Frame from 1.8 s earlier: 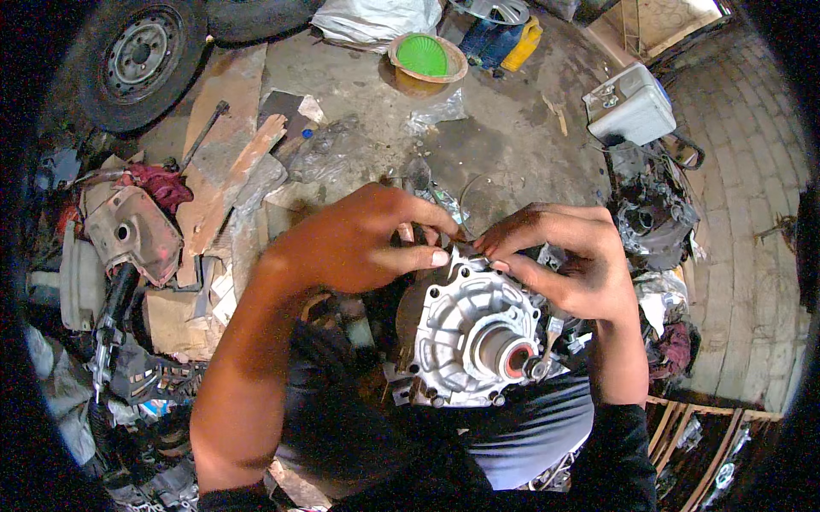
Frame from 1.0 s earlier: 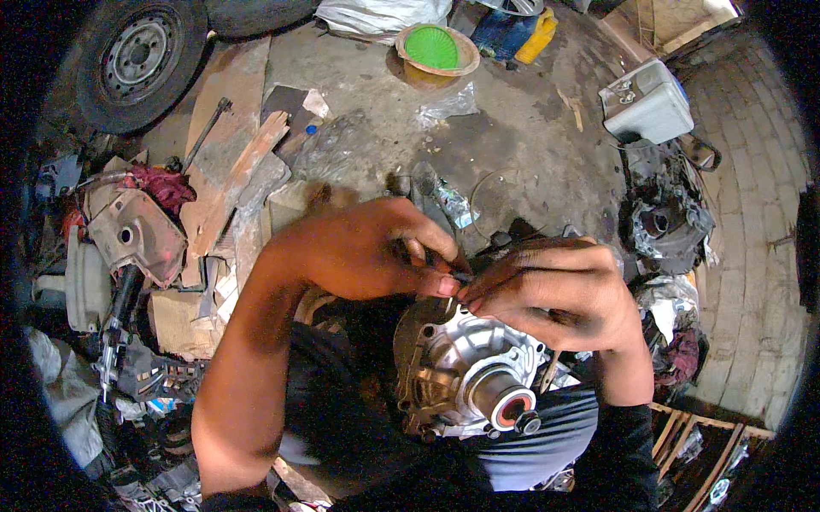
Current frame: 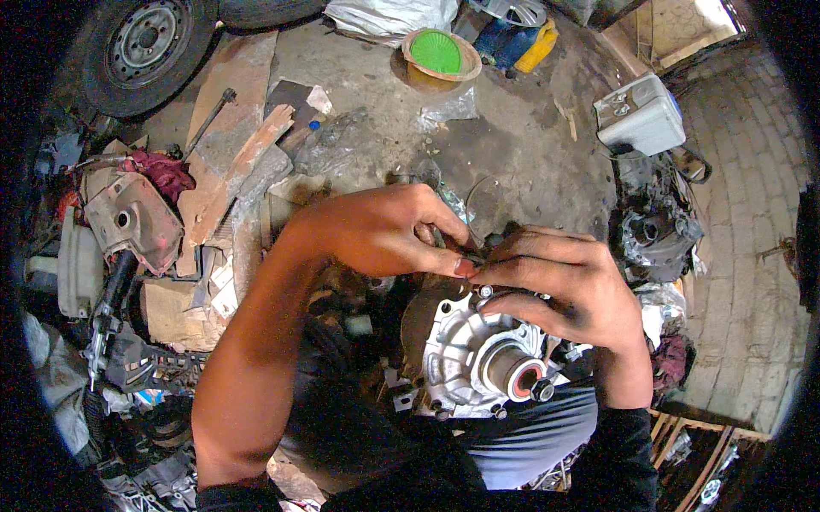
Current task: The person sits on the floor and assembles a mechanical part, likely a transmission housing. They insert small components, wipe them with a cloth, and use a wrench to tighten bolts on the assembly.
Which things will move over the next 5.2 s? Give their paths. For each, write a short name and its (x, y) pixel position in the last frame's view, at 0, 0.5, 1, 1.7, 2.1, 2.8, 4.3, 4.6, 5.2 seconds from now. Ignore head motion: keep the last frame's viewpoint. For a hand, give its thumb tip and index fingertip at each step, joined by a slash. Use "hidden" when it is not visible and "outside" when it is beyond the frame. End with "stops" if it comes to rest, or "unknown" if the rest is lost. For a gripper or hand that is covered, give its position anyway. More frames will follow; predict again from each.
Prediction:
grey and white cloth rag: hidden hidden hidden (539, 386) (517, 375) (516, 384) (501, 376) (505, 375) (554, 409)
left hand: (449, 293)/(463, 262) (460, 268)/(461, 248) (467, 250)/(459, 249) outside outside/(567, 511) (477, 347)/(479, 348) (422, 329)/(413, 327) (425, 341)/(423, 341) (520, 404)/(515, 399)
right hand: (495, 311)/(487, 279) (499, 309)/(488, 280) (518, 290)/(508, 257) (565, 390)/(567, 384) (503, 390)/(504, 384) (528, 386)/(522, 377) (497, 386)/(497, 373) (505, 376)/(506, 364) (558, 417)/(552, 408)

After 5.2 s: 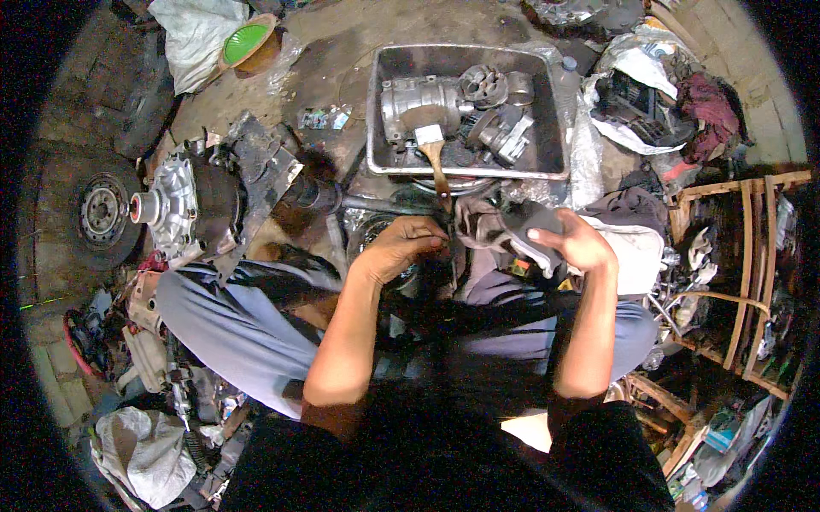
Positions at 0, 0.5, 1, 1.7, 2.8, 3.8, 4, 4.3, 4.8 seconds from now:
grey and white cloth rag: (512, 228) (545, 217) (535, 218) (549, 220) (543, 224) (555, 220) (547, 219) (546, 221) (539, 207)
small steel bolt: (443, 239) (511, 209) (500, 211) (517, 215) (516, 220) (517, 205) hidden hidden hidden
left hand: (442, 241)/(442, 239) (503, 208)/(509, 202) (509, 219)/(503, 217) (518, 215)/(510, 219) (519, 221)/(504, 219) (519, 205)/(510, 218) (509, 204)/(513, 209) (522, 225)/(527, 228) (497, 189)/(497, 189)
right hand: (528, 236)/(527, 229) (563, 240)/(549, 233) (535, 232)/(523, 215) (550, 202)/(543, 197) (522, 227)/(521, 211) (564, 228)/(555, 208) (563, 228)/(555, 202) (559, 229)/(553, 202) (556, 217)/(551, 193)

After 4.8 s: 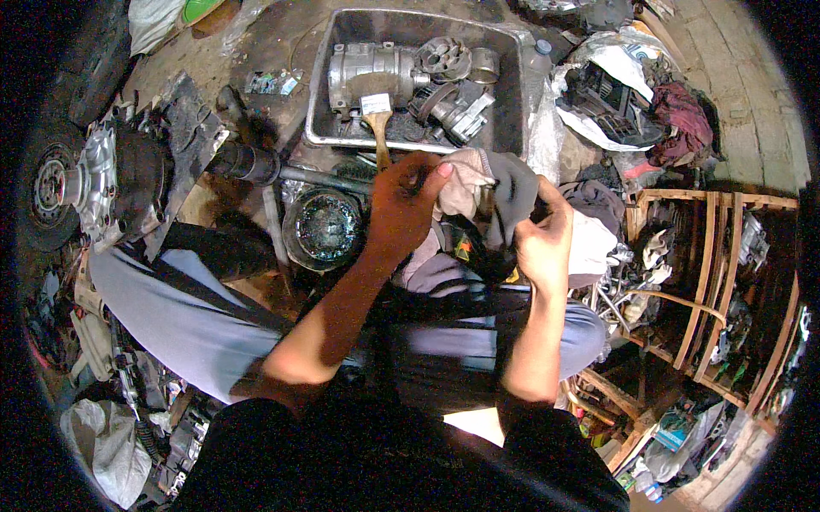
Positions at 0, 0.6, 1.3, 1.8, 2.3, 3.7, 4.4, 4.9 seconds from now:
grey and white cloth rag: (491, 192) (485, 194) (482, 199) (480, 199) (477, 196) (497, 201) (481, 225) (481, 225)
small steel bolt: hidden hidden hidden hidden hidden (471, 187) (454, 176) (467, 187)
left hand: (444, 169)/(444, 168) (461, 193)/(451, 196) (453, 189)/(460, 176) (454, 187)/(452, 200) (450, 180)/(452, 194) (469, 191)/(467, 183) (447, 170)/(457, 187) (459, 176)/(467, 205)
right hand: (509, 204)/(506, 178) (491, 214)/(481, 188) (491, 212)/(486, 189) (483, 221)/(474, 188) (486, 211)/(477, 183) (502, 200)/(491, 180) (483, 198)/(488, 169) (474, 201)/(478, 184)

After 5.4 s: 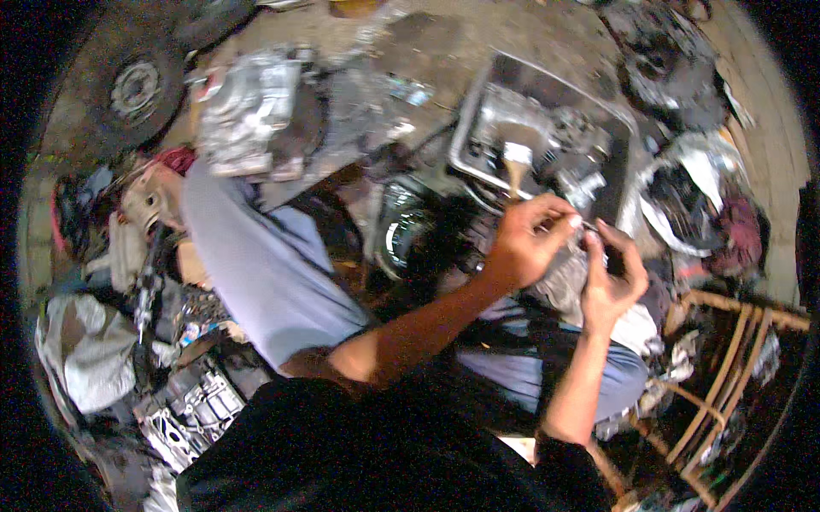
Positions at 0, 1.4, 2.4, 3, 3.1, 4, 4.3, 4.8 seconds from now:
small steel bolt: (586, 225) (215, 62) (225, 87) (228, 87) (223, 87) (225, 88) hidden hidden
left hand: (575, 219)/(575, 224) (231, 66)/(246, 94) (218, 95)/(240, 96) (215, 93)/(238, 96) (215, 95)/(238, 97) (218, 97)/(237, 98) (223, 72)/(243, 69) (199, 31)/(216, 29)
right hand: (590, 238)/(597, 228) (222, 52)/(217, 48) (225, 83)/(217, 78) (239, 80)/(228, 73) (231, 79)/(221, 74) (230, 83)/(221, 77) (224, 57)/(224, 46) (452, 16)/outside

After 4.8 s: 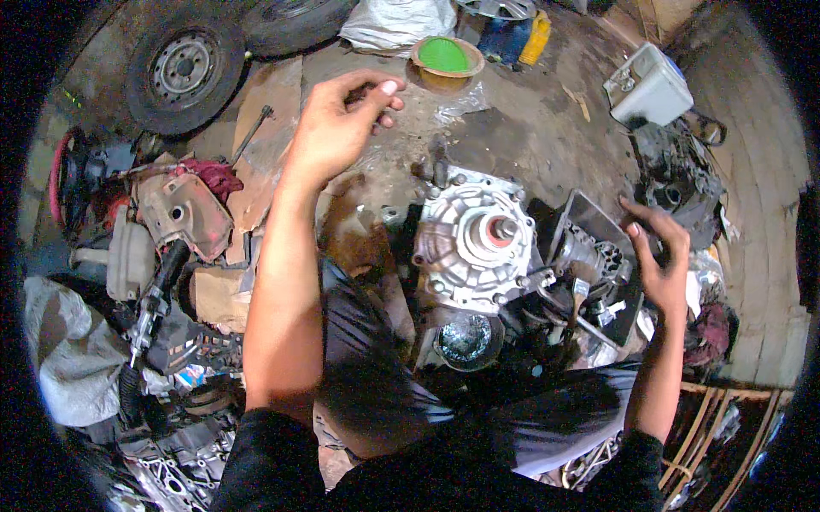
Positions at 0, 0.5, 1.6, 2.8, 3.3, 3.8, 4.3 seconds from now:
grey and white cloth rag: hidden (567, 348) (551, 339) (544, 346) (554, 343) (576, 367) (592, 374)
small steel bolt: hidden hidden hidden hidden (483, 318) (534, 349) (585, 369)
left hand: (392, 84)/(400, 88) (420, 53)/(426, 62) (464, 327)/(462, 322) (464, 326)/(458, 321) (488, 321)/(483, 315) (531, 353)/(531, 346) (578, 373)/(579, 365)
right hand: (630, 230)/(631, 209) (572, 354)/(579, 350) (535, 357)/(542, 345) (535, 357)/(545, 352) (563, 342)/(562, 342) (585, 360)/(584, 356) (604, 368)/(598, 361)

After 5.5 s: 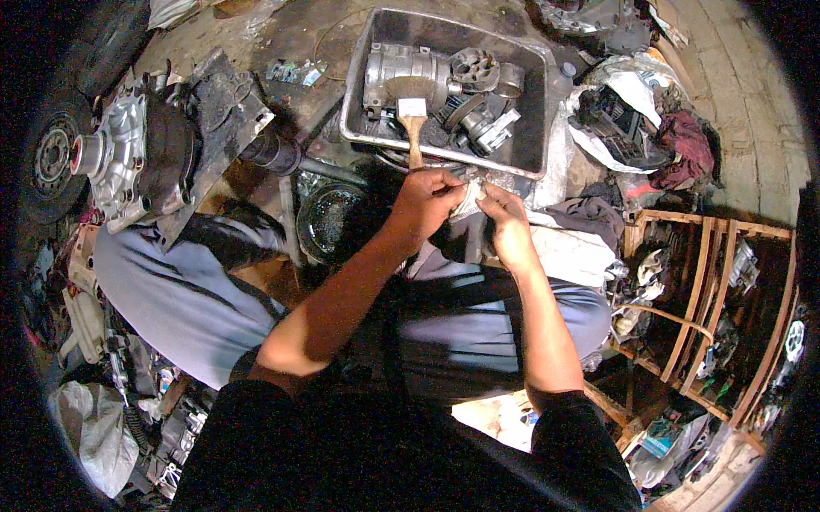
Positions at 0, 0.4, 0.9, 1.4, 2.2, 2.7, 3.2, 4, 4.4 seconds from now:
grey and white cloth rag: (470, 218) (480, 215) (482, 212) (476, 212) (480, 204) (473, 201) (469, 199) (467, 200) (474, 198)
small steel bolt: (464, 186) (480, 187) (481, 186) (469, 185) (478, 188) (469, 183) stops
left hand: (466, 192)/(465, 195) (479, 199)/(476, 182) (473, 189)/(468, 185) (469, 185)/(464, 179) (475, 189)/(473, 183) (469, 180)/(467, 180) (464, 178)/(465, 171) (467, 181)/(465, 172) (469, 181)/(463, 183)
right hand: (480, 198)/(480, 188) (493, 188)/(487, 189) (497, 191)/(498, 187) (488, 198)/(495, 200) (487, 194)/(488, 200) (484, 191)/(485, 191) (478, 190)/(483, 187) (478, 193)/(485, 187) (484, 193)/(491, 192)

